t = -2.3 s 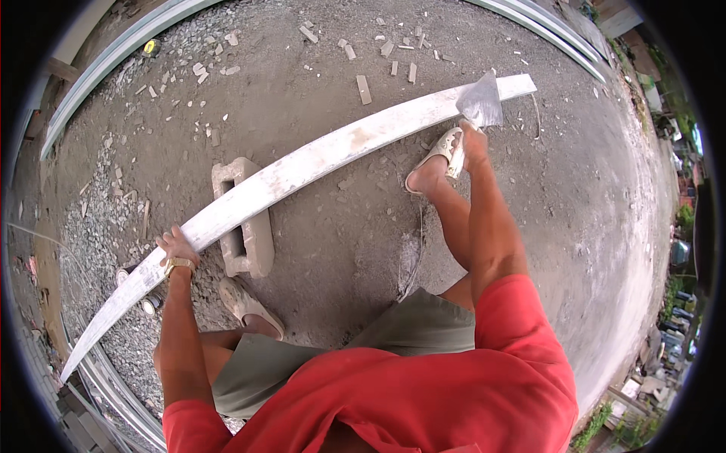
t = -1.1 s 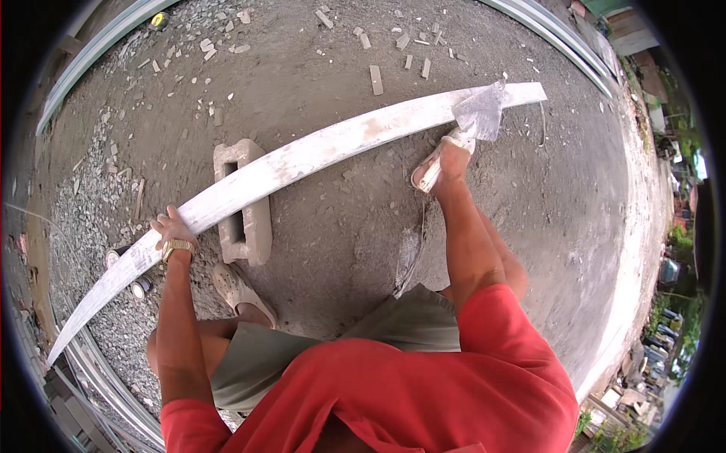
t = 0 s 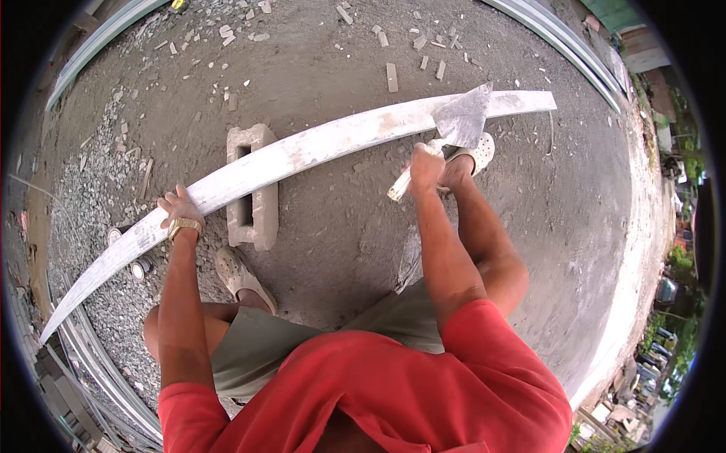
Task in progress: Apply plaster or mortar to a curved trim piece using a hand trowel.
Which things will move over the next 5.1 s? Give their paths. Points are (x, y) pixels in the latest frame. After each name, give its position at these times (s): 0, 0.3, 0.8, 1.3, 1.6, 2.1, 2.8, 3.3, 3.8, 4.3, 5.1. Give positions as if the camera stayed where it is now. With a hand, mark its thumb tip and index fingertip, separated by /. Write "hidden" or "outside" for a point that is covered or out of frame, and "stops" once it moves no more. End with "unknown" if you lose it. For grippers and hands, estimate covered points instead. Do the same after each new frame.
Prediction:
pointed metal hand trowel: (457, 129) (387, 130) (491, 114) (407, 120) (496, 114) (404, 132) (432, 120) (459, 114) (461, 125) (456, 122) (416, 131)
long white trim piece: (304, 151) (316, 143) (313, 148) (318, 141) (313, 145) (315, 141) (309, 147) (305, 148) (302, 149) stops
right hand: (416, 149)/(418, 150) (366, 174)/(374, 172) (460, 127)/(455, 128) (387, 165)/(395, 161) (465, 128)/(465, 133) (370, 170)/(376, 168) (397, 154)/(398, 156) (421, 144)/(417, 148) (423, 152)/(422, 156) (418, 147)/(418, 152) (385, 174)/(387, 174)

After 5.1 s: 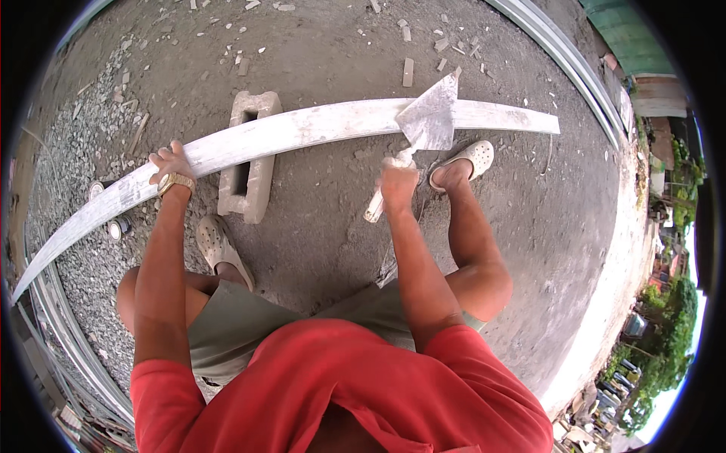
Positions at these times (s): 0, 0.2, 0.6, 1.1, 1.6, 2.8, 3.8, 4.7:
pointed metal hand trowel: (427, 128) (393, 123) (408, 129) (373, 129) (315, 130) (507, 126) (511, 127) (498, 120)
long white trim piece: (303, 128) (303, 127) (299, 128) (300, 128) (300, 127) (319, 126) stops
right hand: (388, 165)/(389, 165) (375, 170)/(380, 169) (385, 170)/(388, 169) (351, 175)/(356, 175) (305, 182)/(315, 180) (483, 126)/(479, 131) (494, 125)/(491, 132) (476, 127)/(471, 138)

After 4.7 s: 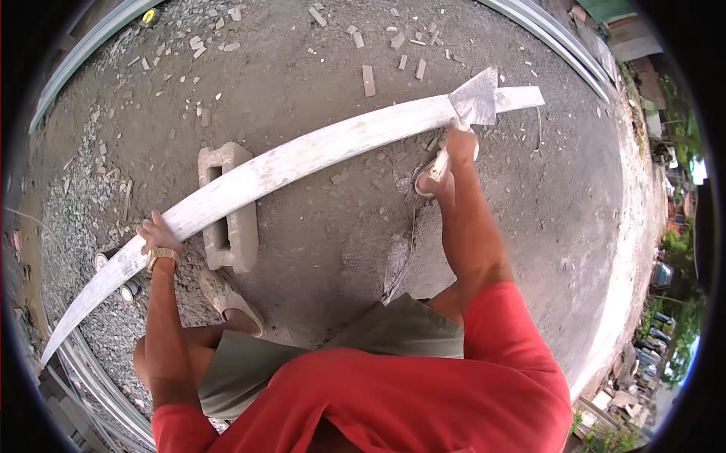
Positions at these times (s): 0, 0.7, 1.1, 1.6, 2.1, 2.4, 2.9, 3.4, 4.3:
pointed metal hand trowel: (472, 109) (487, 112) (373, 121) (429, 127) (312, 193) (358, 187) (417, 165) (440, 154) (462, 134)
long white trim piece: (293, 160) (285, 162) (271, 169) (265, 171) (253, 173) (244, 185) (248, 190) (254, 193) (265, 182)
left hand: (171, 243)/(156, 214) (170, 235)/(158, 212) (170, 231)/(158, 211) (175, 232)/(160, 208) (177, 228)/(160, 204) (183, 248)/(159, 201) (174, 251)/(152, 209) (182, 246)/(168, 193) (177, 245)/(165, 196)
right hand: (449, 122)/(447, 134) (481, 116)/(475, 124) (353, 158)/(366, 160) (404, 140)/(403, 146) (329, 243)/(347, 230) (363, 234)/(380, 226) (413, 212)/(428, 207) (423, 203)/(437, 201) (454, 190)/(466, 186)

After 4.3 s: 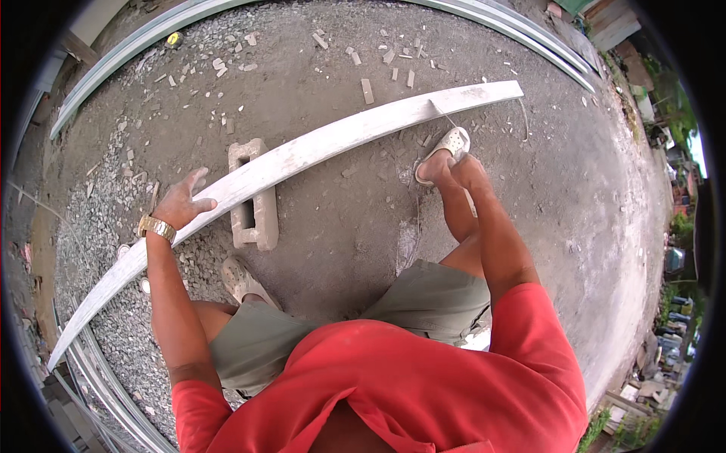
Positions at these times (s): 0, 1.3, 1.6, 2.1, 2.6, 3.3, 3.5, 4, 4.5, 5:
pointed metal hand trowel: (446, 119) (447, 129) (464, 115) (297, 198) (309, 183) (340, 162) (323, 172) (289, 184) (434, 123) (304, 200)
long white trim piece: (289, 159) (314, 145) (299, 152) (250, 178) (234, 191) (237, 190) (239, 190) (258, 178) (283, 161) (253, 177)
left hand: (211, 207)/(203, 169) (218, 194)/(211, 161) (218, 196)/(210, 164) (211, 195)/(201, 161) (202, 201)/(191, 165) (200, 211)/(189, 174) (208, 208)/(199, 170) (212, 207)/(203, 170) (196, 216)/(187, 181) (206, 202)/(198, 167)
right hand: (446, 165)/(457, 164) (454, 162)/(463, 163) (456, 150)/(465, 156) (322, 235)/(334, 227) (329, 224)/(343, 215) (349, 208)/(364, 201) (340, 215)/(354, 209) (307, 224)/(321, 213) (431, 161)/(444, 164) (324, 240)/(337, 233)

